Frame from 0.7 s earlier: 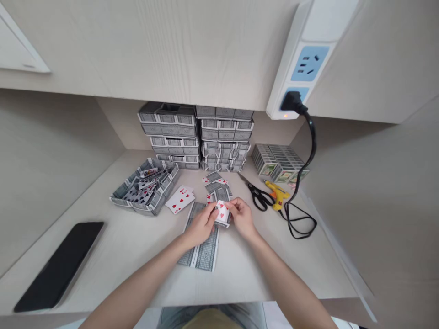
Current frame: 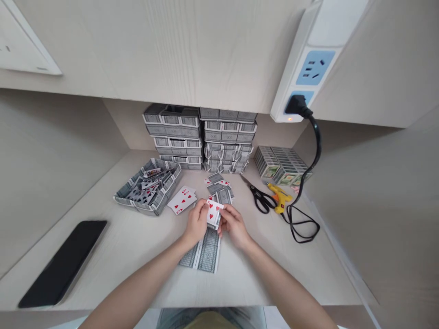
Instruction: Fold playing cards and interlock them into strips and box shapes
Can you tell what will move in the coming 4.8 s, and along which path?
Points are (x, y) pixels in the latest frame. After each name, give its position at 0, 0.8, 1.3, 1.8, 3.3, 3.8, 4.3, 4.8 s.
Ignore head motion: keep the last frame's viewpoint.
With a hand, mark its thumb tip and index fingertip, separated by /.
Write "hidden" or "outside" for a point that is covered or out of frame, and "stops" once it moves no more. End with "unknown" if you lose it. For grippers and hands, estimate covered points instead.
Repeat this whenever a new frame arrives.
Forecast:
folded playing card unit: (214, 214) (215, 217) (214, 220) (216, 225) (217, 222) (217, 222) (218, 213) (216, 212)
left hand: (208, 205)/(210, 210) (209, 207)/(211, 208) (208, 209)/(212, 210) (209, 214)/(214, 217) (216, 207)/(217, 218) (216, 207)/(217, 218) (214, 206)/(213, 209) (209, 206)/(213, 198)
right hand: (221, 210)/(218, 212) (222, 210)/(221, 211) (223, 213)/(220, 209) (220, 211)/(213, 238) (220, 214)/(217, 225) (221, 212)/(214, 225) (218, 213)/(221, 216) (219, 213)/(220, 217)

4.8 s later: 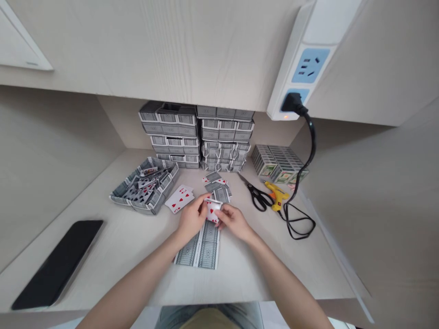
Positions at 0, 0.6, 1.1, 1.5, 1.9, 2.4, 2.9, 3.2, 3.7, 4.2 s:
folded playing card unit: (214, 211) (215, 213) (219, 207) (227, 202) (220, 211) (220, 208) (220, 204) (219, 207) (229, 208) (224, 210)
left hand: (206, 205)/(211, 197) (209, 206)/(215, 197) (195, 194)/(192, 186) (217, 213)/(213, 207) (216, 217)/(215, 212) (213, 214)/(215, 214) (212, 213)/(217, 212) (212, 214)/(219, 212) (215, 217)/(220, 214) (213, 207)/(217, 202)
right hand: (216, 212)/(217, 215) (219, 213)/(218, 213) (226, 203)/(219, 203) (230, 201)/(226, 199) (223, 212)/(220, 201) (222, 212)/(222, 197) (219, 214)/(223, 197) (218, 214)/(222, 199) (219, 214)/(221, 197) (214, 223)/(220, 199)

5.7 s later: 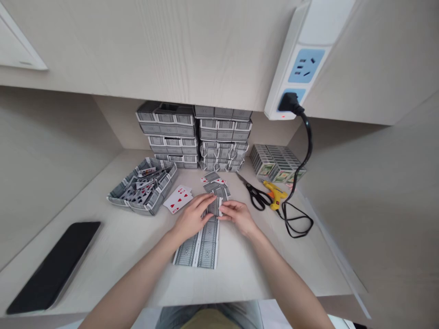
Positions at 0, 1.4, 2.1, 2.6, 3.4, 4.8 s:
folded playing card unit: (216, 207) (217, 207) (216, 201) (214, 220) (215, 217) (225, 208)
left hand: (209, 213)/(217, 198) (212, 215)/(217, 199) (213, 209)/(212, 195) (215, 212)/(211, 220) (214, 207)/(210, 214) (188, 199)/(186, 189)
right hand: (222, 209)/(222, 205) (221, 207)/(219, 207) (218, 209)/(223, 207) (212, 227)/(211, 225) (213, 215)/(214, 218) (232, 201)/(230, 200)

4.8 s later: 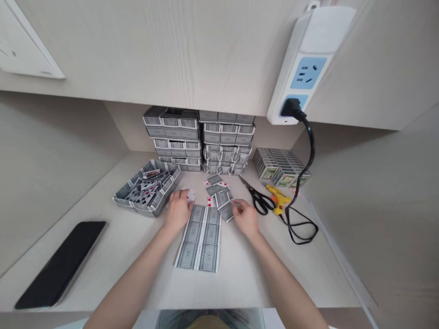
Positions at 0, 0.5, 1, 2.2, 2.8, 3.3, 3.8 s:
two of hearts playing card: hidden hidden (193, 195) (211, 200) (219, 202) (219, 208) (218, 208)
red hearts playing card: hidden hidden hidden (236, 193) (227, 204) stops
left hand: (191, 201)/(189, 191) (193, 201)/(189, 191) (197, 201)/(196, 186) (212, 208)/(211, 192) (219, 217)/(223, 201) (212, 207)/(213, 204) (213, 207)/(212, 205)
right hand: (235, 204)/(233, 203) (224, 213)/(220, 205) (226, 209)/(223, 204) (242, 197)/(244, 199) (225, 208)/(220, 203) (226, 205)/(224, 204) (223, 207)/(221, 208)

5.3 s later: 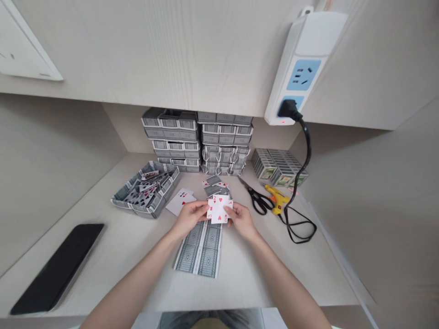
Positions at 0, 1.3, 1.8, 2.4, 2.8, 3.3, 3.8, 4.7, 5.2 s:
left hand: (212, 207)/(213, 205) (213, 209)/(216, 206) (214, 210)/(217, 206) (216, 211)/(214, 210) (214, 211)/(212, 210) (213, 208)/(215, 207) (214, 213)/(212, 212) (215, 211)/(209, 220) (214, 210)/(209, 217)
right hand: (224, 207)/(222, 210) (226, 208)/(224, 210) (226, 208)/(225, 212) (222, 212)/(220, 213) (220, 214)/(221, 217) (224, 209)/(222, 207) (222, 212)/(222, 212) (220, 212)/(220, 212) (218, 213)/(219, 214)

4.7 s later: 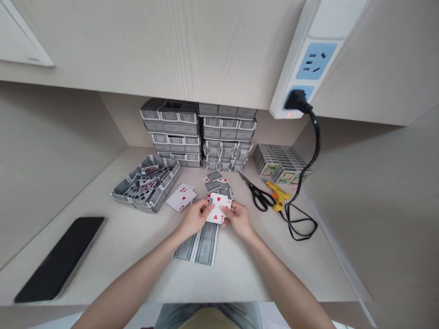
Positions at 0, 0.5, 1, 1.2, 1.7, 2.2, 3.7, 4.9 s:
left hand: (215, 207)/(208, 216) (214, 206)/(209, 213) (209, 200)/(208, 211) (210, 203)/(209, 211) (213, 208)/(211, 212) (212, 205)/(213, 210) (218, 214)/(210, 225) (219, 215)/(213, 227)
right hand: (220, 208)/(220, 208) (217, 209)/(219, 209) (217, 211)/(218, 210) (219, 209)/(219, 208) (219, 208)/(218, 207) (220, 206)/(218, 206) (227, 208)/(223, 209) (230, 202)/(225, 204)

